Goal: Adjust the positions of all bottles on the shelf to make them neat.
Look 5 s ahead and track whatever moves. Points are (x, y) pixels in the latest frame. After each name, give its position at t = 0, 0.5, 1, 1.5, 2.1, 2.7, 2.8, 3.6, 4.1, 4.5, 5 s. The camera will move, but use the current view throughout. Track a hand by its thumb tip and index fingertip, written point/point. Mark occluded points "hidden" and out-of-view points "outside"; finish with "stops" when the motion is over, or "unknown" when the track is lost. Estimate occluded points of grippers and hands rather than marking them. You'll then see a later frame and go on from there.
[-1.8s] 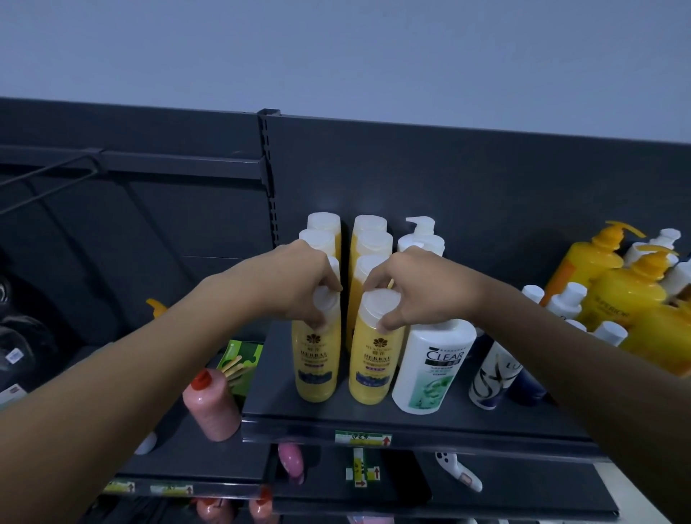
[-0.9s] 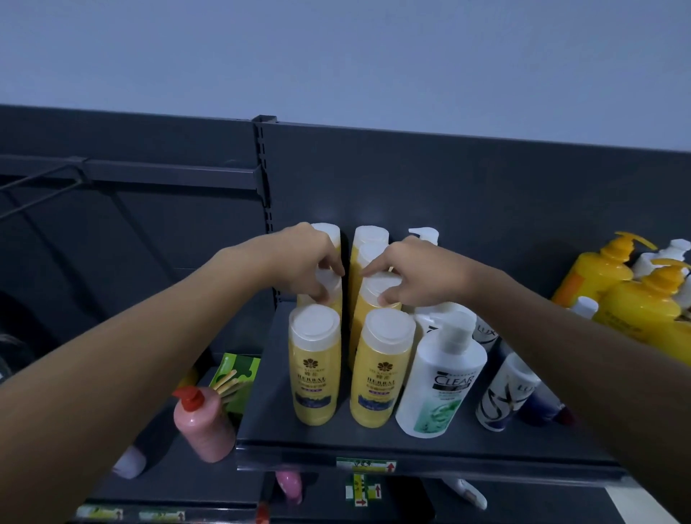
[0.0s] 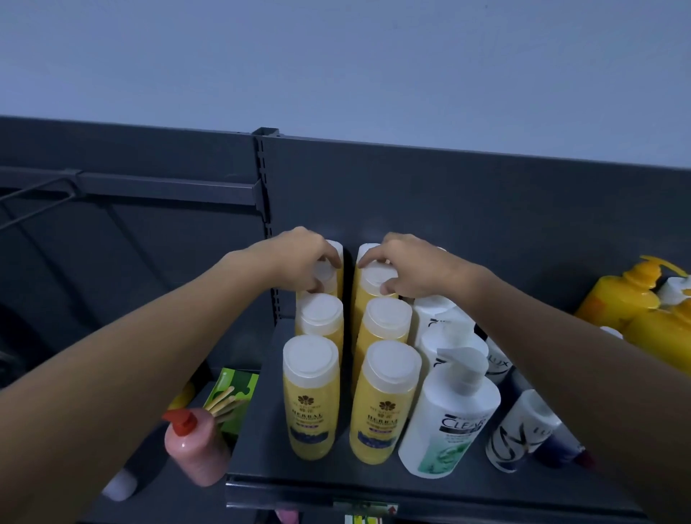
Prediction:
white Clear pump bottle: (448, 421) (448, 421) (448, 421) (448, 421) (448, 421) (445, 418) (442, 418) (444, 420) (449, 441) stops
left hand: (318, 288)/(341, 265) (332, 289)/(351, 266) (323, 246)/(342, 238) (320, 253)/(351, 246) (322, 251)/(350, 239) (488, 341)/(476, 327) (499, 377)/(488, 340) (492, 380)/(494, 344) (551, 381)/(525, 344) (576, 406)/(569, 373) (561, 392)/(552, 370)
right hand: (381, 287)/(357, 262) (385, 286)/(361, 262) (396, 248)/(356, 239) (400, 258)/(357, 254) (402, 255)/(357, 252) (475, 316)/(461, 308) (478, 330)/(465, 323) (468, 335)/(444, 313) (560, 356)/(539, 325) (615, 404)/(591, 378) (607, 403)/(582, 375)

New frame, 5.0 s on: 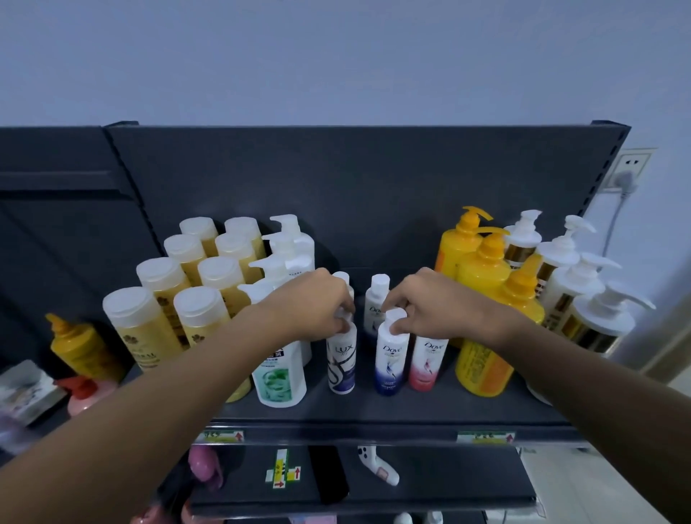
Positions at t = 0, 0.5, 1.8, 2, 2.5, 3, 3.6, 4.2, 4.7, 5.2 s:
left hand: (350, 318)/(357, 304) (362, 308)/(356, 297) (373, 273)/(370, 264) (424, 274)/(426, 258) (429, 283)/(442, 288) (429, 285)/(441, 295) (470, 262)/(460, 245) (496, 256)/(483, 250) (502, 261)/(490, 256) (522, 228)/(501, 239)
right hand: (385, 323)/(377, 305) (374, 304)/(376, 296) (401, 285)/(398, 266) (433, 318)/(427, 298) (434, 324)/(427, 312) (435, 326)/(428, 313) (484, 286)/(474, 259) (512, 295)/(497, 272) (503, 298)/(513, 277) (506, 291)/(516, 269)

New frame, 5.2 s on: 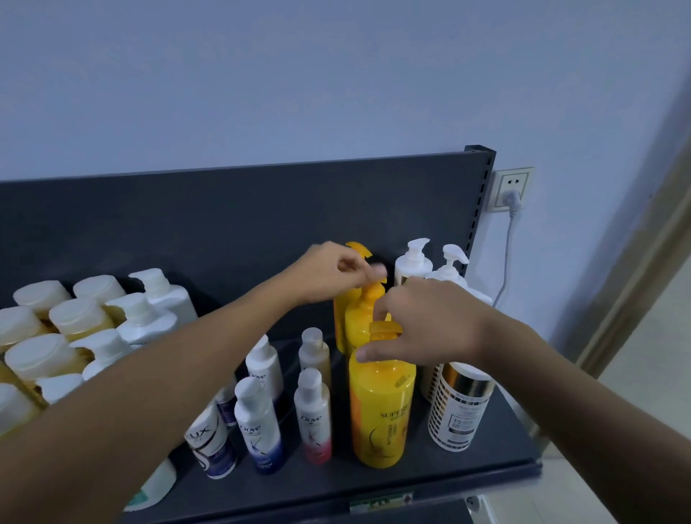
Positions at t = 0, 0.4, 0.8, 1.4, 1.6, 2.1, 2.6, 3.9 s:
large yellow pump bottle: (347, 297) (353, 283) (358, 280) (357, 294) (374, 290) (430, 278) stops
white and gold pump bottle: (460, 402) (460, 402) (460, 402) (460, 402) (462, 395) (472, 402) (474, 400) (476, 396)
white and gold pump bottle: (432, 378) (432, 378) (432, 378) (432, 378) (432, 378) (492, 331) (469, 319) (469, 319)
white and gold pump bottle: (447, 273) (447, 273) (447, 273) (447, 273) (447, 273) (447, 273) (441, 286) (432, 291)
left hand: (383, 269)/(372, 279) (367, 275)/(357, 246) (371, 275)/(361, 248) (378, 264)/(381, 247) (436, 282)/(440, 263) (459, 301)/(473, 288) (431, 271)/(443, 261) (422, 250)/(427, 253)
right hand: (353, 350)/(379, 316) (400, 301)/(413, 305) (414, 301)/(417, 303) (459, 335)/(460, 311) (471, 337)/(458, 315) (484, 345)/(461, 331) (483, 342)/(466, 331) (441, 256)/(435, 248)

